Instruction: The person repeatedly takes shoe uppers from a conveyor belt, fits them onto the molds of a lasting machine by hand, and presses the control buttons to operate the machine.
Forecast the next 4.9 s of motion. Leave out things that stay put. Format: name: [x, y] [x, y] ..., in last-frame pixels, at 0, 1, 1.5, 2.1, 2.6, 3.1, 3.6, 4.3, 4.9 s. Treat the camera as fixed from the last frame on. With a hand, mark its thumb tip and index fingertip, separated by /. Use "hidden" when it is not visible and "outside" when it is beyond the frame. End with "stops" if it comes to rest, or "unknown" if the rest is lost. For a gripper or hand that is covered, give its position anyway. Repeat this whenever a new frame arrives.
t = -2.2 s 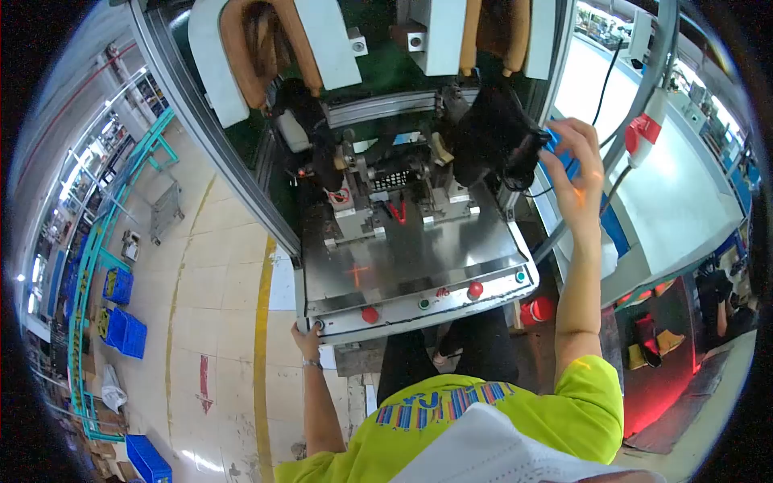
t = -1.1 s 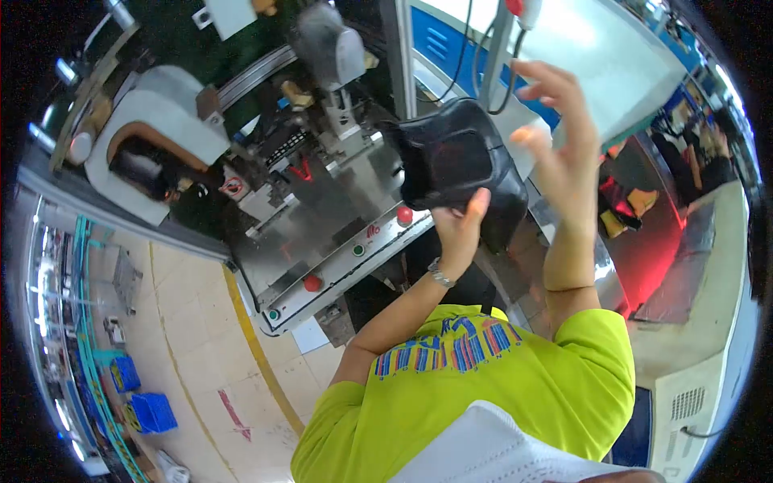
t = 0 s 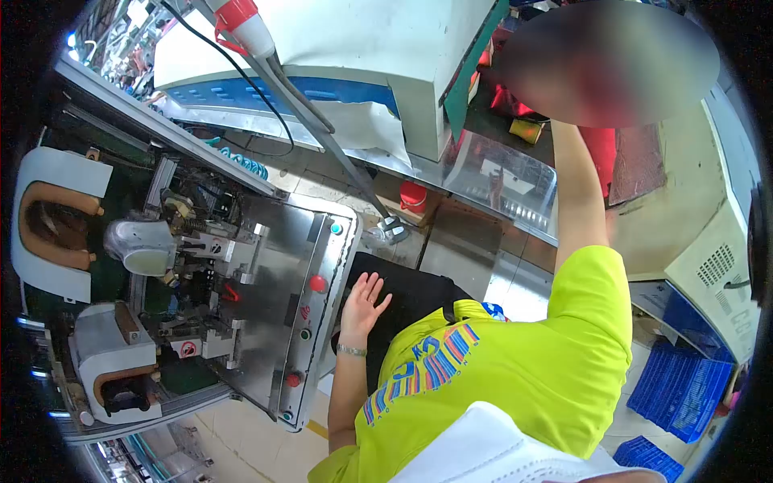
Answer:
black leather boot upper: hidden [510, 103] [435, 185] [251, 283] [278, 358] [252, 436] [210, 369] [158, 252] [142, 262]
left hand: [360, 283]/[366, 274] [308, 373]/[312, 370] [377, 292]/[399, 269] [227, 272]/[245, 249] [245, 340]/[257, 304] [254, 382]/[268, 361] [186, 374]/[170, 339] [124, 278]/[112, 287] [203, 275]/[163, 266]
right hand: [527, 73]/[527, 84] [533, 100]/[527, 88] [485, 123]/[461, 110] [419, 298]/[415, 299] [275, 289]/[266, 298] [260, 351]/[264, 343] [183, 279]/[185, 278] [149, 212]/[149, 216] [214, 248]/[205, 260]

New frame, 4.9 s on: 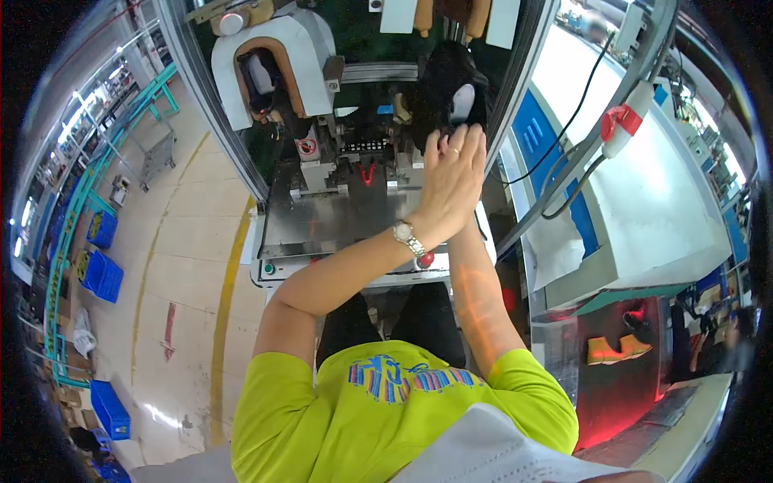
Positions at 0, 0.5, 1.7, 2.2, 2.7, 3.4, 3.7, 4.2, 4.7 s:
black leather boot upper: [265, 85] [265, 85] [265, 85] [265, 85] [265, 85] [265, 85] [260, 82] [358, 202] [491, 281]
left hand: [474, 170]/[480, 131] [462, 172]/[476, 139] [422, 221]/[435, 198] [295, 279]/[285, 269] [291, 282]/[283, 274] [254, 216]/[256, 207] [265, 204]/[266, 194] [290, 208]/[299, 182] [496, 270]/[499, 258]
right hand: [451, 159]/[435, 152] [444, 153]/[430, 147] [486, 189]/[486, 188] [476, 254]/[494, 257] [482, 249]/[487, 251] [309, 100]/[303, 91] [245, 53]/[241, 47] [396, 114]/[395, 102] [499, 342]/[531, 311]

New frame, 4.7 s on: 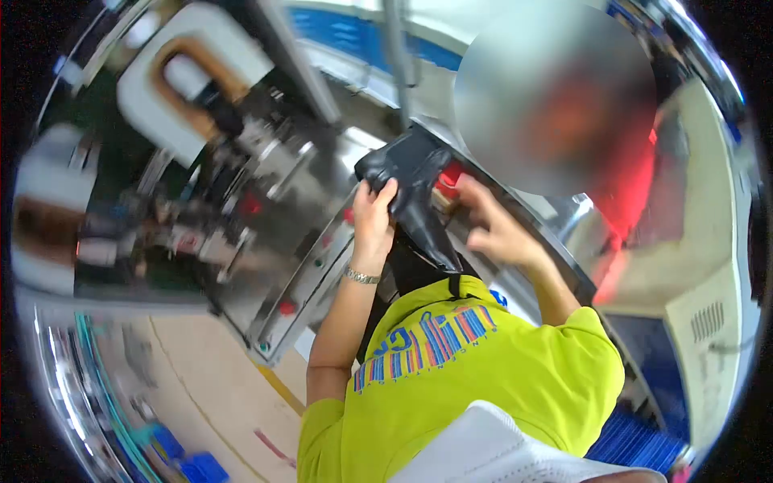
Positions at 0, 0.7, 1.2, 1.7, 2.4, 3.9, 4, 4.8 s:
left hand: [399, 180]/[392, 167] [463, 223]/[463, 218] [407, 256]/[407, 250] [333, 250]/[320, 244] [320, 258]/[311, 256] [320, 260]/[315, 257] [320, 261]/[314, 258] [319, 262]/[317, 270]
right hand: [464, 235]/[465, 182] [601, 148]/[601, 146] [499, 163]/[503, 160] [495, 193]/[496, 185] [399, 161]/[406, 151] stops

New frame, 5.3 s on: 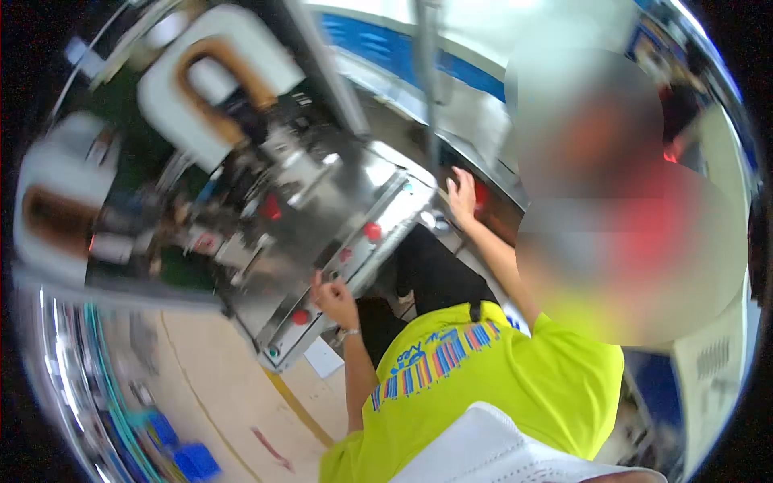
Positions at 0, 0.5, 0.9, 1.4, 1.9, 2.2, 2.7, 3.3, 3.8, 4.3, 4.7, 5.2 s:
black leather boot upper: hidden hidden [614, 157] [620, 165] [512, 180] [346, 265] [265, 356] [143, 348] [114, 263] [131, 247] [102, 280] [110, 254]
left hand: [337, 281]/[336, 288] [292, 339]/[301, 331] [286, 335]/[294, 330] [336, 310]/[348, 309] [425, 173]/[469, 172] [307, 214]/[344, 205] [251, 312]/[264, 294] [125, 320]/[119, 307] [99, 257]/[96, 256] [104, 241]/[102, 237] [124, 295]/[111, 283] [149, 294]/[128, 271]
right hand: [451, 181]/[455, 169] [606, 200]/[613, 194] [607, 182]/[614, 178] [647, 165]/[641, 152] [580, 262]/[581, 253] [465, 307]/[451, 310] [279, 262]/[262, 257] [153, 249]/[144, 252] [118, 210]/[113, 205] [127, 193]/[122, 189] [182, 241]/[185, 246] [186, 223]/[190, 231]

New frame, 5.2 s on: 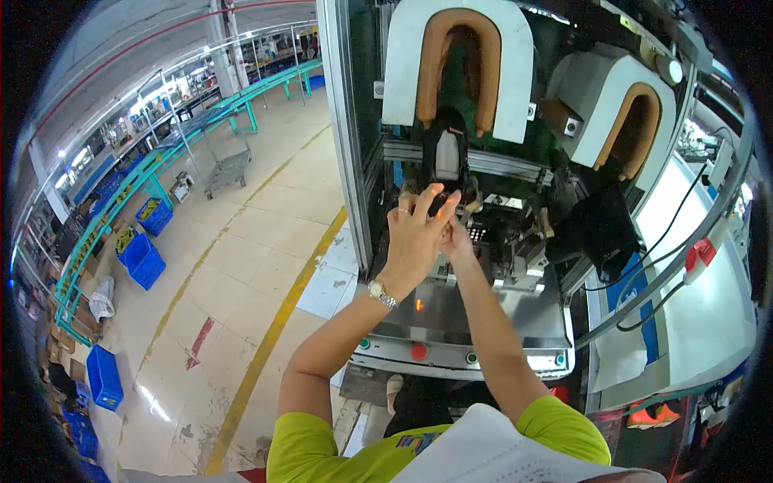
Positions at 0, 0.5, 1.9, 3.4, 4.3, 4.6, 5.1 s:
black leather boot upper: [598, 232] [598, 232] [598, 232] [555, 452] [660, 437] stops
left hand: [432, 223]/[455, 195] [421, 234]/[446, 196] [361, 340]/[342, 328] [577, 440]/[569, 456] [531, 402]/[533, 395] [520, 375]/[527, 364] [442, 353]/[437, 345]
right hand: [451, 207]/[445, 214] [453, 206]/[449, 214] [648, 273]/[663, 250] [603, 459]/[607, 452] [571, 417]/[573, 413] [573, 370]/[576, 367] [574, 363]/[581, 360]

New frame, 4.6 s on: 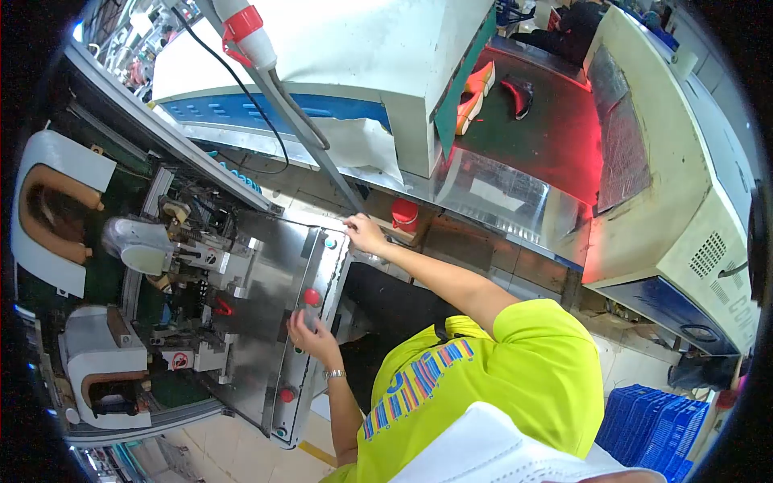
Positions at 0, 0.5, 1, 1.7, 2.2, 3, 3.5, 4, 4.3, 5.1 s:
left hand: [315, 321]/[303, 312] [280, 390]/[273, 391] [276, 385]/[272, 386] [275, 385]/[272, 386] [277, 384]/[273, 385] [270, 440]/[274, 436] [270, 441]/[273, 437] [268, 442]/[274, 434] [283, 447]/[288, 439] [285, 440]/[288, 429]

